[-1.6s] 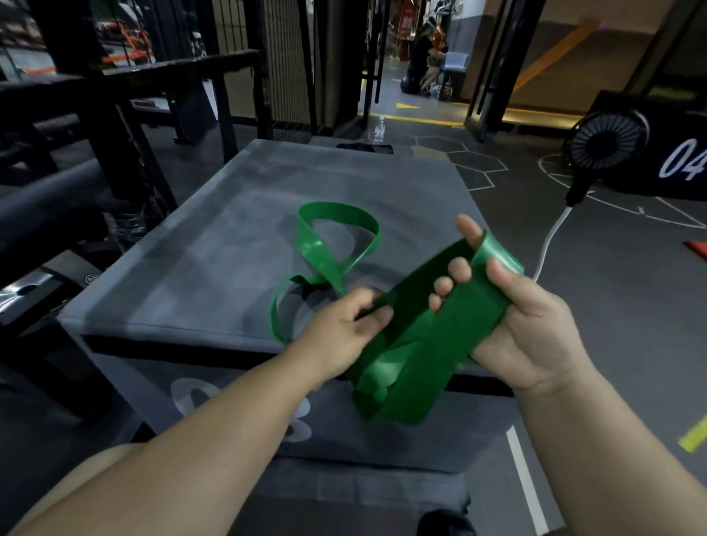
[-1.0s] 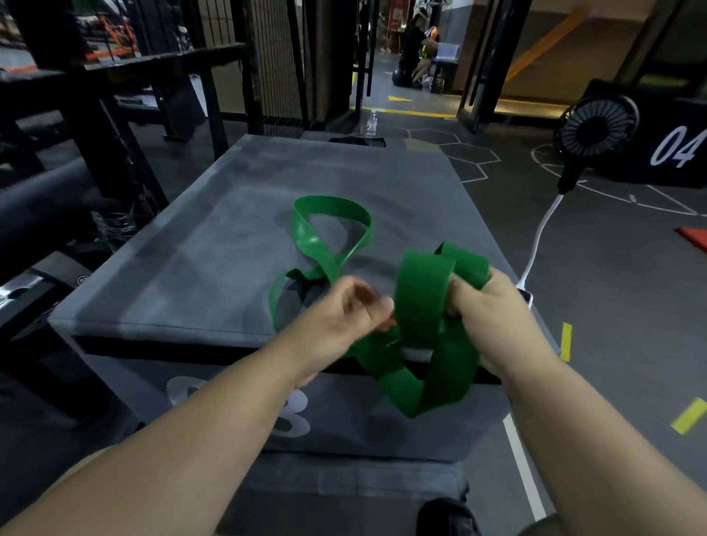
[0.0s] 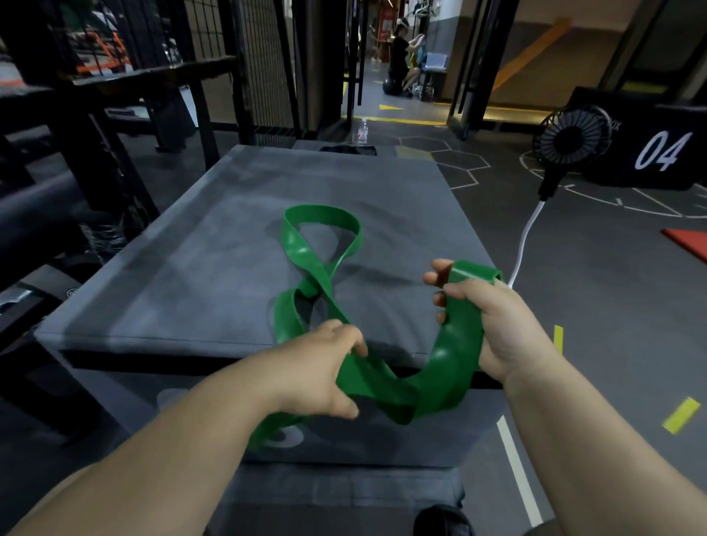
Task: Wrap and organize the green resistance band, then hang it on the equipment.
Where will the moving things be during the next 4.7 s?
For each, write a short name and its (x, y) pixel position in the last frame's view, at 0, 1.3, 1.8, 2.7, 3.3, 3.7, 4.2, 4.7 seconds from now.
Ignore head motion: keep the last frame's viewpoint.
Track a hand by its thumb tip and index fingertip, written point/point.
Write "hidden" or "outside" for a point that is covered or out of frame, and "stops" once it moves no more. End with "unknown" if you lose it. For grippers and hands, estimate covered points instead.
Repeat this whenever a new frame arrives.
green resistance band: (381, 370) (368, 367) (357, 348) (369, 363) (347, 378) (349, 384) (360, 363) (389, 333)
left hand: (364, 410)/(370, 350) (395, 343)/(355, 323) (357, 300)/(362, 294) (352, 418)/(387, 357) (389, 326)/(398, 310) (386, 299)/(397, 320) (380, 297)/(396, 323) (360, 378)/(368, 342)
right hand: (441, 292)/(431, 268) (386, 361)/(364, 359) (441, 315)/(396, 322) (423, 273)/(387, 307) (374, 340)/(356, 357) (387, 340)/(366, 351) (403, 315)/(382, 314) (470, 264)/(458, 250)

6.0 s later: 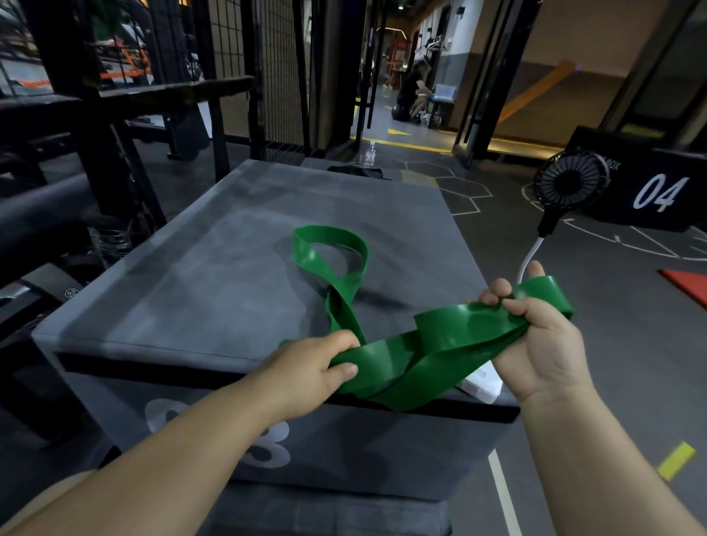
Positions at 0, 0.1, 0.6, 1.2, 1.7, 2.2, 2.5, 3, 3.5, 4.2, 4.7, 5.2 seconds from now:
green resistance band: (414, 348) (417, 343) (412, 344) (391, 360) (391, 352) (382, 354) (384, 391) (366, 395) (354, 375) (347, 393) (366, 370) (374, 374)
left hand: (357, 360)/(362, 346) (371, 363)/(376, 344) (382, 369)/(377, 340) (394, 347)/(347, 326) (377, 337)/(373, 332) (351, 327)/(355, 307) (384, 361)/(374, 345) (385, 377)/(365, 346) (320, 383)/(331, 357) (366, 355)/(340, 357) (365, 362)/(362, 322) (351, 307)/(343, 317)
right hand: (499, 301)/(524, 256) (485, 307)/(514, 254) (432, 342)/(436, 267) (394, 361)/(373, 317) (402, 326)/(398, 299) (400, 353)/(376, 321) (367, 430)/(350, 381) (347, 407)/(330, 397) (348, 386)/(344, 393) (348, 447)/(328, 437) (406, 355)/(387, 368) (430, 307)/(406, 352)

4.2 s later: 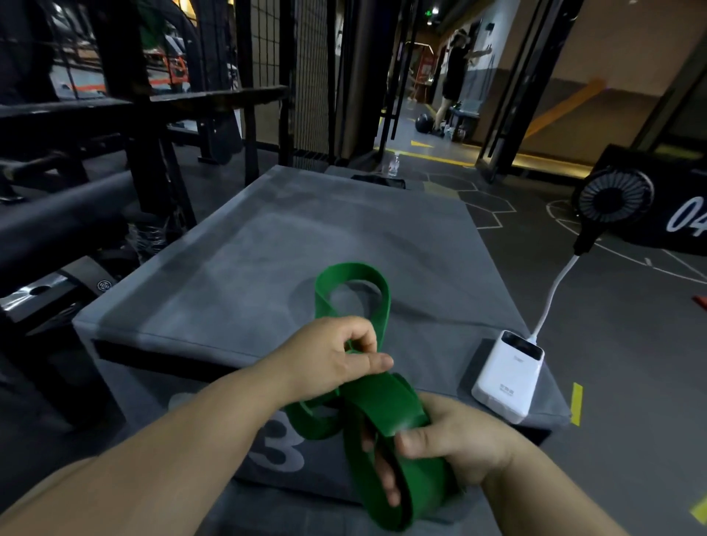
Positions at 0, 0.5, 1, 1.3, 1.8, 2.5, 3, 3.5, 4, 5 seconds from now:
green resistance band: (376, 398) (397, 376) (403, 380) (401, 386) (410, 384) (434, 385) (439, 415) (461, 410) (480, 407) (481, 393)
left hand: (394, 361)/(368, 361) (396, 368)/(391, 328) (383, 312)/(372, 321) (362, 339)/(380, 368) (374, 316)/(386, 320) (393, 353)/(368, 326) (405, 355)/(389, 371) (394, 406)/(412, 351) (399, 382)/(410, 390) (409, 418)/(409, 421)
right hand: (380, 452)/(355, 441) (442, 363)/(420, 375) (464, 317)/(439, 361) (483, 318)/(462, 365) (514, 317)/(487, 357) (531, 310)/(502, 323) (536, 313)/(509, 325) (532, 305)/(508, 319) (515, 320)/(492, 288) (556, 319)/(570, 258)

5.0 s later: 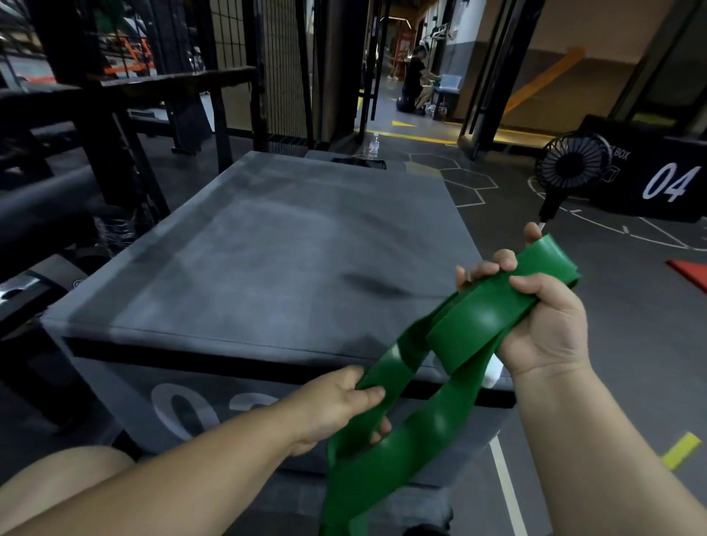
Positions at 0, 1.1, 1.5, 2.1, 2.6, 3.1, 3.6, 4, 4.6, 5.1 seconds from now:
green resistance band: (447, 359) (396, 370) (402, 361) (439, 347) (380, 382) (374, 378) (379, 392) (368, 398) (355, 405) (350, 421)
left hand: (383, 389)/(383, 393) (390, 359)/(360, 347) (382, 379)/(366, 338) (376, 376)/(386, 362) (368, 318)/(354, 302) (353, 308)/(333, 319) (375, 323)/(378, 300) (367, 298)/(350, 325) (362, 310)/(327, 311) (378, 319)/(343, 329)
right hand: (512, 282)/(527, 223) (370, 351)/(365, 324) (376, 332)/(388, 317) (442, 285)/(460, 256) (393, 385)/(375, 352) (378, 349)/(361, 363) (378, 342)/(354, 356) (381, 405)/(348, 360) (392, 408)/(345, 380) (372, 410)/(334, 405)

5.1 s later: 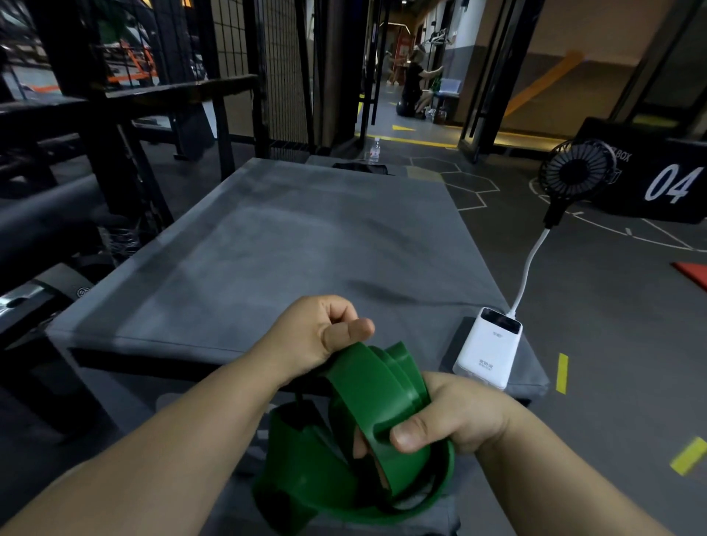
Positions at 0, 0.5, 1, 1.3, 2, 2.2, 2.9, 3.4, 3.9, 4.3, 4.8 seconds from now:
green resistance band: (359, 437) (368, 432) (368, 447) (364, 449) (363, 431) (357, 438) (390, 373) (407, 344) (390, 320) (374, 294) (357, 325)
left hand: (385, 332)/(350, 340) (395, 410)/(417, 315) (376, 439)/(389, 369) (363, 410)/(387, 359) (380, 415)/(391, 331) (383, 398)/(388, 340) (372, 359)/(362, 340) (325, 365)/(354, 319) (320, 290)/(315, 309) (302, 294)/(309, 295) (323, 353)/(332, 328)
right hand: (381, 427)/(343, 420) (408, 406)/(364, 398) (397, 419)/(363, 409) (395, 414)/(368, 403) (397, 396)/(372, 373) (412, 419)/(372, 390) (459, 349)/(446, 334) (486, 318)/(477, 304) (452, 296)/(456, 292) (455, 262)/(446, 268) (384, 268)/(399, 268)

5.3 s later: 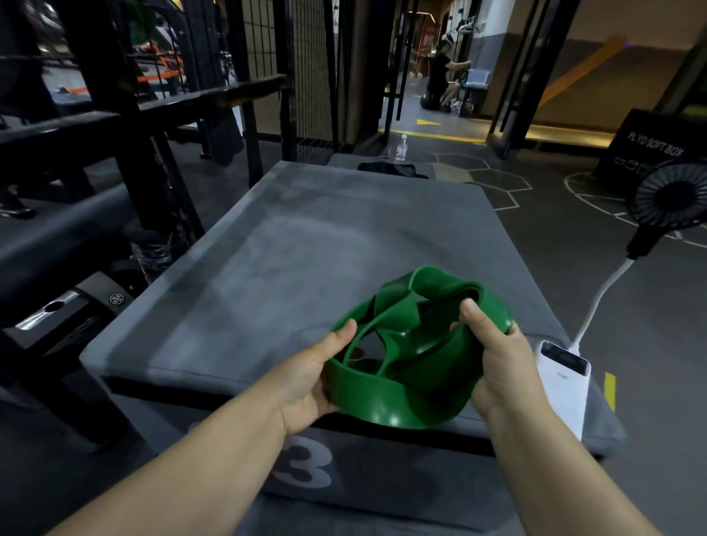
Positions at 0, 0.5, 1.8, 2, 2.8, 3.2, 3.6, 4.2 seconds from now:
green resistance band: (414, 351) (418, 347) (433, 330) (446, 332) (454, 334) (462, 328) (467, 329) (484, 327)
left hand: (361, 328)/(378, 343) (359, 331)/(371, 326) (334, 316)/(337, 294) (348, 312)/(355, 317) (327, 325)/(311, 330) (282, 312)/(298, 322) (263, 332)/(280, 313) (269, 327)/(280, 329)
right hand: (463, 305)/(466, 304) (478, 303)/(465, 298) (542, 292)/(530, 305) (552, 290)/(537, 309) (610, 308)/(570, 301) (650, 309)/(585, 303) (667, 317)/(595, 314) (667, 316)/(617, 304)

